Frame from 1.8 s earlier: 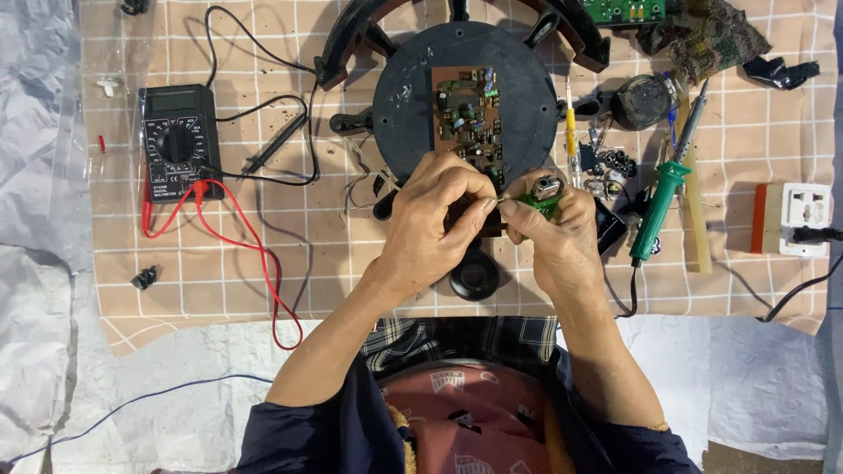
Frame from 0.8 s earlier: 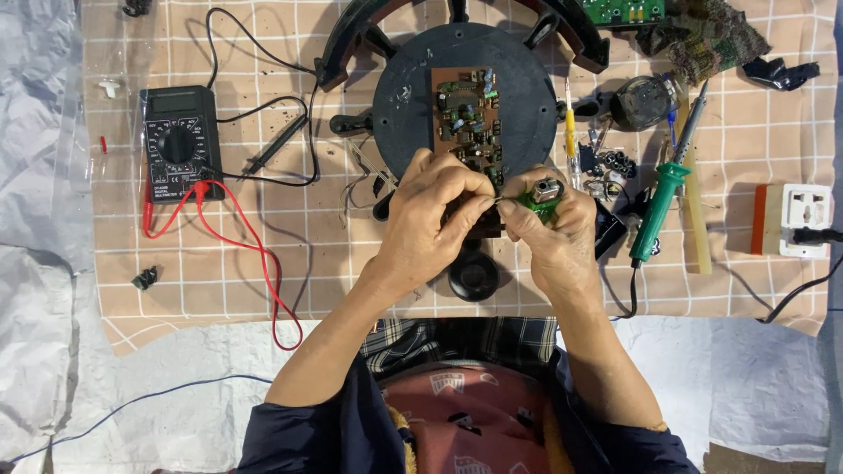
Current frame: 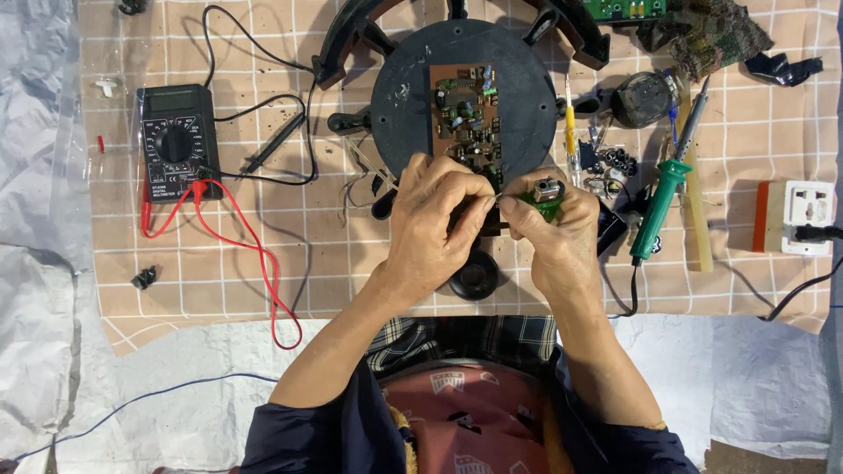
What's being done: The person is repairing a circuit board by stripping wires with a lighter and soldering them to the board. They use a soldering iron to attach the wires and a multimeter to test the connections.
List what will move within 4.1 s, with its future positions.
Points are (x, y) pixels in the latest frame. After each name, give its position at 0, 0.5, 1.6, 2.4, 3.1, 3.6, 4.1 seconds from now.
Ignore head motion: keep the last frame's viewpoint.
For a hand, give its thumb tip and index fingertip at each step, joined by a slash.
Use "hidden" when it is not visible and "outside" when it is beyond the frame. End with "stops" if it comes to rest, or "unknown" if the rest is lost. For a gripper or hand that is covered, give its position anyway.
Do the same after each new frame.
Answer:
green lighter: (545, 199) (546, 201) (547, 199) (541, 197) (528, 191) (518, 183) (518, 189)
left hand: (491, 190)/(495, 195) (485, 187)/(488, 195) (491, 189)/(490, 194) (485, 179)/(482, 185) (497, 160)/(496, 167) (501, 165)/(500, 172) (496, 164)/(492, 171)
right hand: (500, 200)/(509, 195) (499, 203)/(509, 195) (500, 195)/(508, 190) (565, 182)/(512, 196) (536, 161)/(507, 190) stops

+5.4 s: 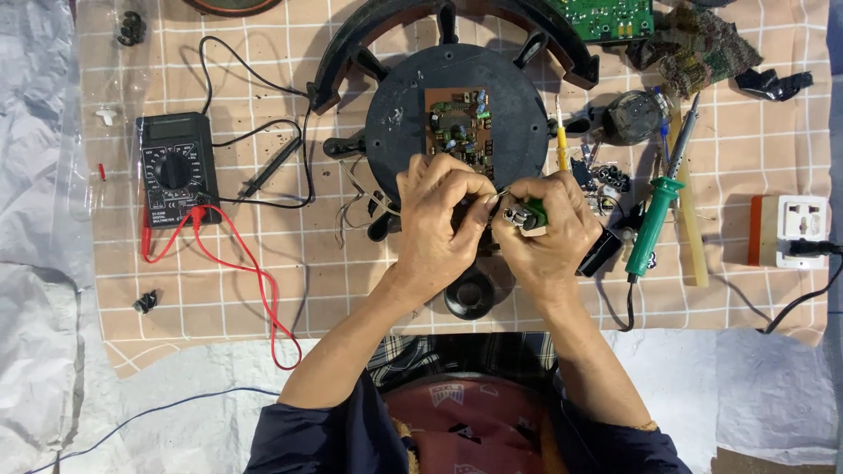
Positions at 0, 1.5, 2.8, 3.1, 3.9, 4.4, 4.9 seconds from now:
green lighter: (528, 215) (553, 223) (522, 214) (523, 214) (560, 225) (549, 216) (594, 198)
right hand: (510, 196)/(512, 192) (510, 207)/(513, 206) (544, 195)/(520, 219) (547, 193)/(521, 215) (508, 206)/(518, 199) (554, 186)/(553, 179) (551, 188)/(560, 194)

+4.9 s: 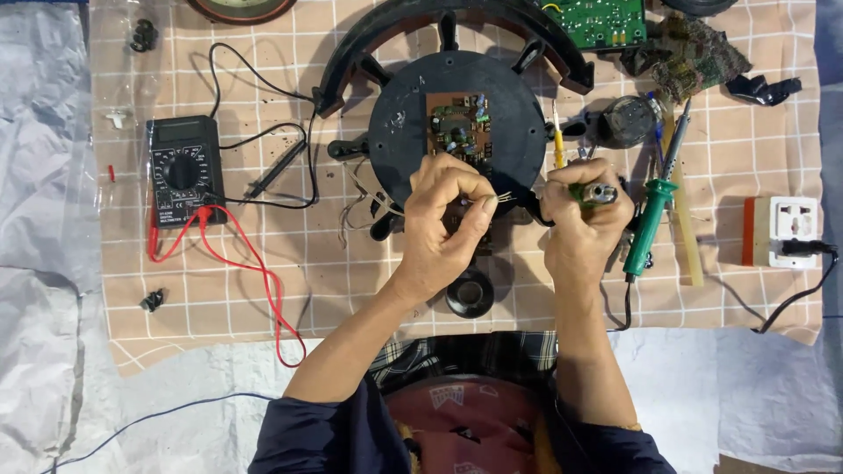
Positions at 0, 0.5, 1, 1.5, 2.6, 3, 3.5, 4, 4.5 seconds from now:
green lighter: (593, 195) (561, 209) (563, 203) (568, 194) (537, 208) (541, 216) (520, 213) stops
right hand: (551, 186)/(560, 192) (509, 208)/(521, 203) (513, 207)/(524, 203) (527, 199)/(529, 194) (554, 198)/(524, 200) (550, 192)/(525, 191) (537, 199)/(514, 219) (543, 197)/(521, 217) (537, 196)/(512, 215)

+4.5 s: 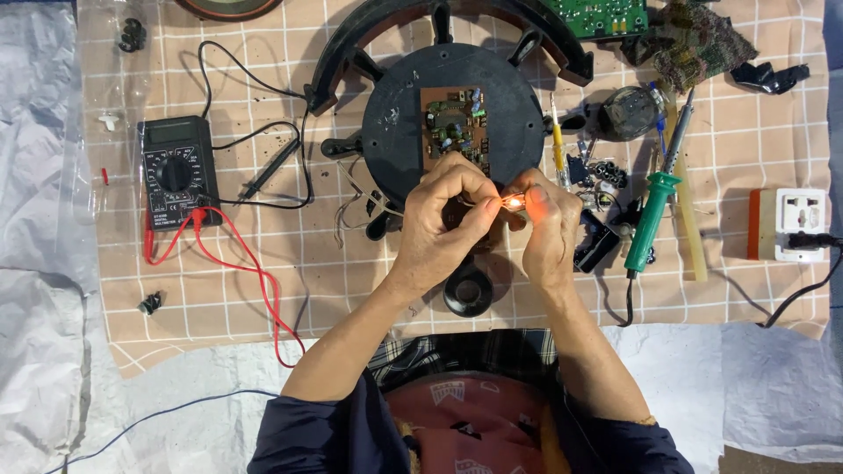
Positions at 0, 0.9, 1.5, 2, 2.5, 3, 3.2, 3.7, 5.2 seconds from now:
green lighter: (516, 212) (552, 209) (614, 183) (570, 214) (559, 223) (542, 215) (668, 191) (629, 195) (703, 152)
thin beige wires: (385, 208) (386, 207) (384, 207) (385, 208) (385, 209) (387, 208) (386, 208) (382, 209) (349, 199)
left hand: (502, 198)/(499, 203) (503, 199)/(498, 204) (492, 200)/(488, 212) (504, 205)/(499, 213) (502, 204)/(495, 213) (505, 206)/(504, 216) (497, 207)/(492, 216) (494, 198)/(491, 208) (452, 188)/(456, 184)
right hand: (534, 192)/(508, 211) (505, 200)/(510, 197) (569, 175)/(571, 191) (517, 200)/(521, 188) (512, 197)/(515, 193) (543, 181)/(540, 175) (636, 162)/(639, 162) (599, 191)/(597, 187) (699, 151)/(713, 133)

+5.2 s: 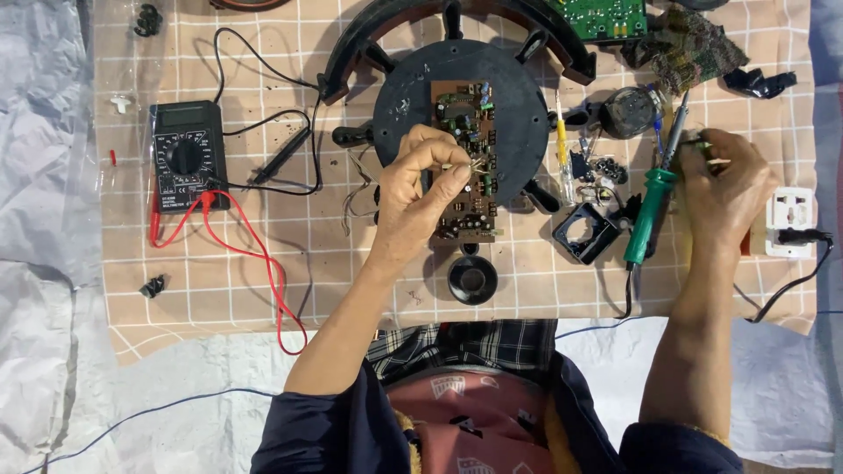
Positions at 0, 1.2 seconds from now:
green lighter: (699, 149) (708, 168)
thin beige wires: (367, 178) (410, 200)
left hand: (468, 170)/(470, 167) (523, 258)/(522, 259)
right hand: (695, 150)/(708, 133) (531, 259)/(538, 257)

